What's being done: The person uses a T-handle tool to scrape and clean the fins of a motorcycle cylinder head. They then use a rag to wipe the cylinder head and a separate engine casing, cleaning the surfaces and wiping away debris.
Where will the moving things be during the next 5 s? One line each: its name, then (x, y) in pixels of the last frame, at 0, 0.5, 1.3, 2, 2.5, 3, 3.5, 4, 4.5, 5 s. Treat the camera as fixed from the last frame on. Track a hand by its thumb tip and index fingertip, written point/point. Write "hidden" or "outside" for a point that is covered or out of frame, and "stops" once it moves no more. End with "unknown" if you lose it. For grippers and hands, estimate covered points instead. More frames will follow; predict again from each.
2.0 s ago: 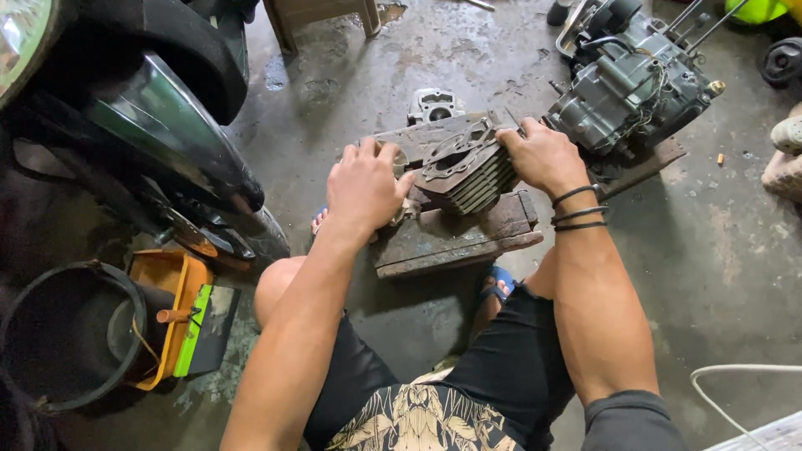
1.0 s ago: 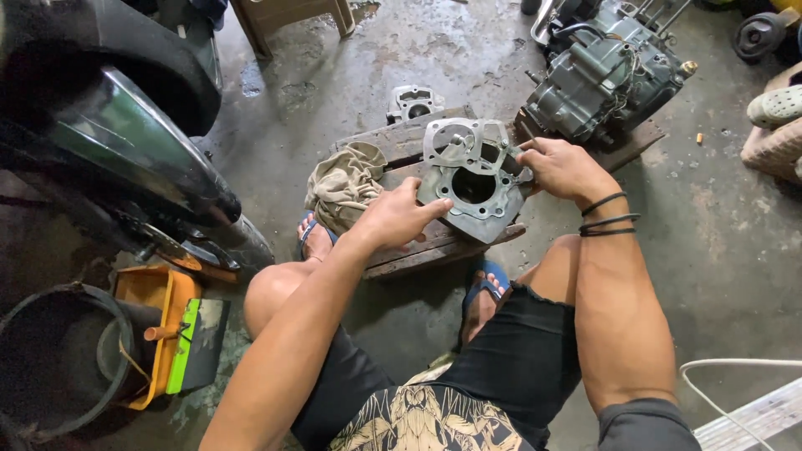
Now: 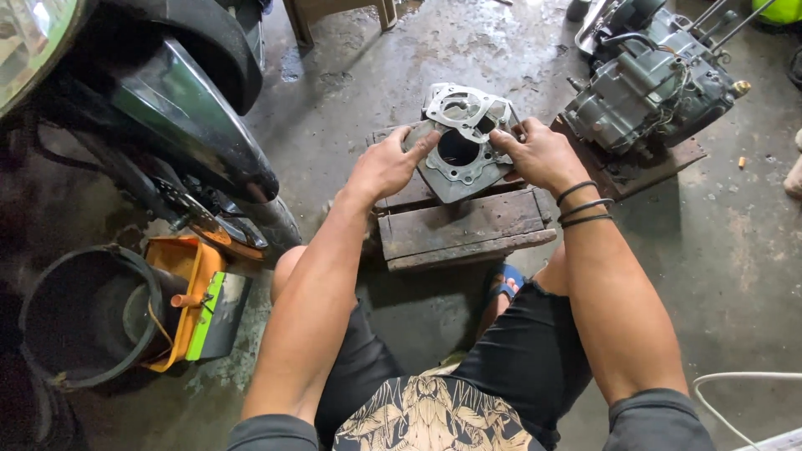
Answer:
dirty beige rag: (416, 178) (416, 178) (374, 207) (525, 182) (476, 150) (477, 164) (435, 173) (483, 196) (555, 207) (533, 202)
metal T-handle tool: (516, 125) (531, 137) (558, 159) (526, 145) (511, 144) (479, 224) (464, 221) (468, 222) (475, 223) (475, 223)
left hand: (438, 129)/(405, 133) (352, 177)/(336, 163) (340, 216)/(342, 224) (430, 166)/(446, 156) (391, 173)/(392, 141) (389, 142)/(359, 166) (366, 149)/(349, 166) (461, 194)/(424, 177) (454, 209)/(438, 181) (454, 208)/(441, 174)
right hand: (493, 139)/(514, 139) (519, 132)/(534, 126) (522, 129)/(532, 116) (455, 180)/(451, 168) (460, 173)/(467, 169) (419, 249)/(444, 239) (433, 246)/(427, 226) (468, 181)/(476, 171) (549, 144)/(556, 126) (524, 130)/(530, 118)

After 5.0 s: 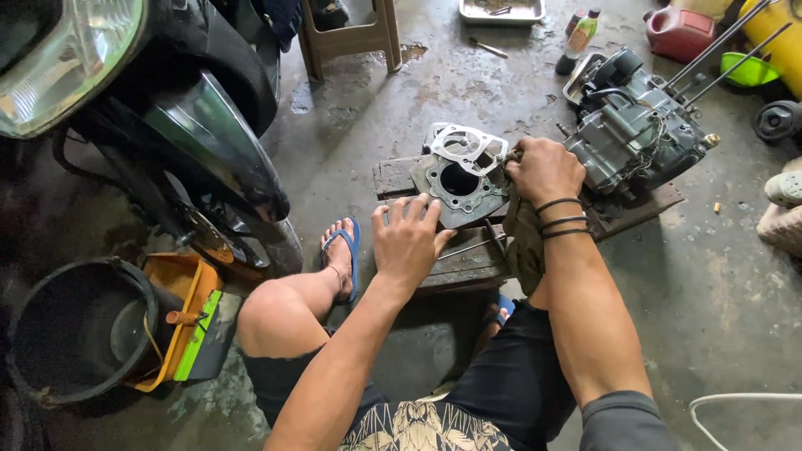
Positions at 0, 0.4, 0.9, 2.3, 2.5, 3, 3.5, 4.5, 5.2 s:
finned metal cylinder block with gasket: (460, 183) (465, 183) (468, 180) (465, 184) (463, 184) (467, 186) (472, 189) (475, 197) (469, 197)
dirty beige rag: (523, 229) (530, 239) (538, 239) (526, 257) (520, 258) (515, 259) (531, 245) (521, 260) (527, 257)
left hand: (448, 234)/(437, 202) (443, 230)/(434, 201) (442, 228)/(429, 192) (452, 222)/(429, 193) (453, 221)/(428, 193) (462, 230)/(432, 203) (455, 240)/(444, 212) (470, 230)/(469, 230) (468, 229)/(470, 230)
right hand: (514, 166)/(518, 155) (525, 185)/(521, 175) (544, 181)/(546, 164) (515, 209)/(520, 199) (513, 215)/(518, 205) (504, 216)/(512, 204) (549, 188)/(549, 174) (505, 190)/(516, 186) (517, 188)/(528, 183)

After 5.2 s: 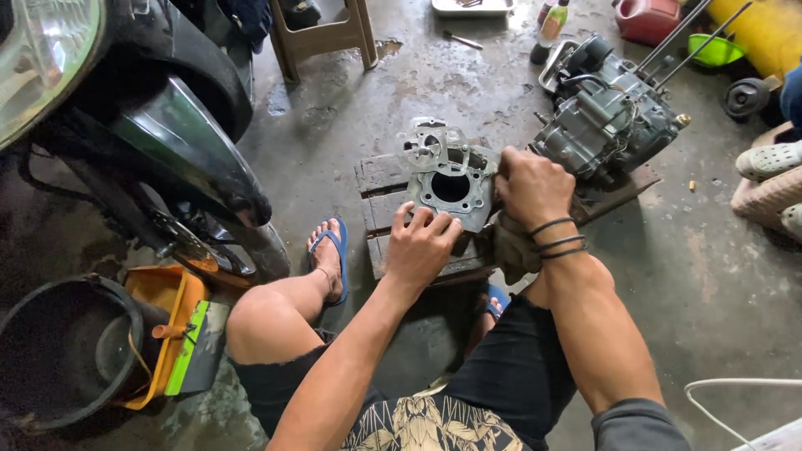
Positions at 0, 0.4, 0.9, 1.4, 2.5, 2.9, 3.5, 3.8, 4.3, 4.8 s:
right hand: (499, 179)/(510, 174) (497, 178)/(506, 171) (495, 190)/(502, 180) (496, 216)/(496, 204) (498, 180)/(501, 170) (488, 202)/(493, 196) (488, 178)/(488, 173) (489, 175)/(493, 170) (497, 173)/(505, 171) (484, 186)/(489, 182)

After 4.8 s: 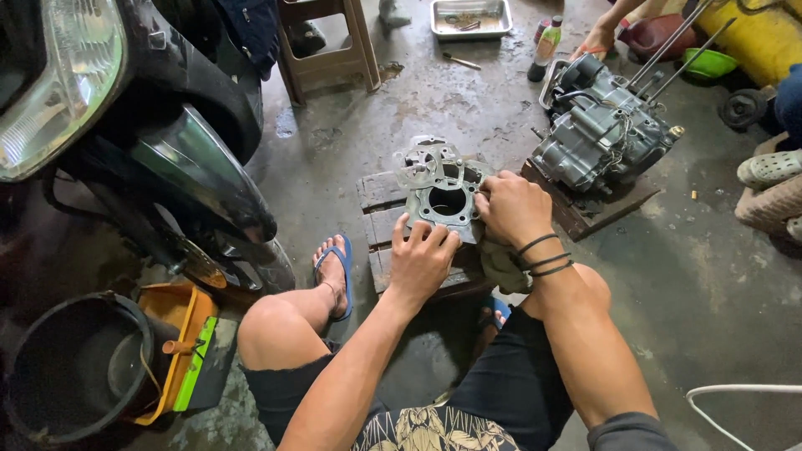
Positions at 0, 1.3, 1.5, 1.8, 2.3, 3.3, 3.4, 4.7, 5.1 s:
right hand: (481, 198)/(486, 195) (490, 191)/(496, 185) (479, 197)/(483, 193) (483, 215)/(487, 211) (470, 226)/(479, 222) (487, 212)/(490, 205) (486, 218)/(490, 212) (471, 230)/(476, 221) (471, 226)/(475, 218)

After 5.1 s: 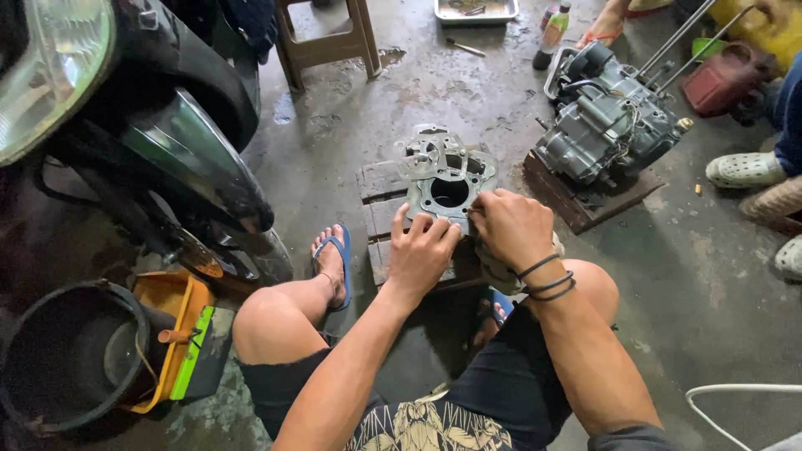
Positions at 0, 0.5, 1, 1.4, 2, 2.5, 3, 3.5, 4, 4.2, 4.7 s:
finned metal cylinder block with gasket: (449, 192) (448, 192) (448, 192) (448, 192) (449, 189) (452, 190) (452, 191) (450, 190) (452, 190) (452, 188) (455, 177)
dirty beige rag: (499, 269) (497, 266) (518, 260) (518, 260) (515, 261) (511, 265) (494, 272) (504, 272) (498, 269) (502, 272) (493, 265)
left hand: (457, 228)/(453, 230) (449, 235)/(426, 198) (440, 229)/(403, 190) (441, 230)/(403, 191) (439, 229)/(405, 192) (442, 228)/(406, 192) (443, 228)/(407, 192) (442, 229)/(405, 193) (442, 228)/(407, 191) (438, 230)/(405, 193) (427, 229)/(408, 194)
right hand: (477, 217)/(481, 210) (483, 218)/(486, 209) (464, 220)/(472, 213) (462, 226)/(471, 218) (453, 222)/(459, 216) (457, 224)/(463, 214) (473, 224)/(481, 212) (459, 227)/(459, 217) (479, 226)/(483, 219) (446, 228)/(450, 225) (423, 209)/(432, 204)

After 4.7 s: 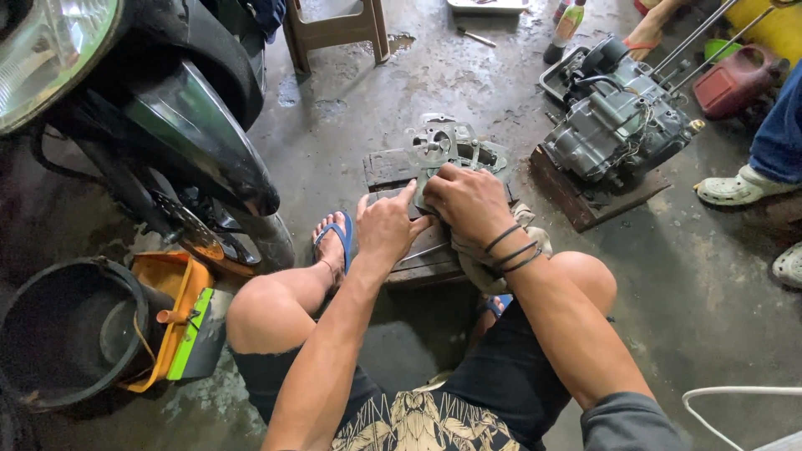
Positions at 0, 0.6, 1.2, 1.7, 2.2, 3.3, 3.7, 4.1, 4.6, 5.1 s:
finned metal cylinder block with gasket: (461, 169) (446, 184) (457, 176) (457, 176) (457, 176) (464, 187) (472, 189) (461, 187) (456, 196) (455, 196)
dirty beige rag: (495, 259) (494, 236) (507, 224) (456, 240) (462, 235) (583, 195) (538, 225) (526, 223) (513, 215) (519, 221)
left hand: (430, 221)/(412, 185) (426, 226)/(404, 184) (484, 260)/(482, 201) (441, 219)/(425, 212) (445, 233)/(442, 211) (449, 205)/(426, 158) (460, 193)/(443, 140) (457, 187)/(447, 126) (450, 182)/(454, 136) (451, 179)/(453, 136)
right hand: (428, 200)/(437, 195) (483, 165)/(486, 157) (547, 147)/(531, 145) (497, 176)/(503, 164) (503, 187)/(496, 193) (618, 139)/(632, 112) (516, 167)/(507, 155) (511, 189)/(497, 179) (503, 195)/(492, 180) (511, 191)/(499, 178)

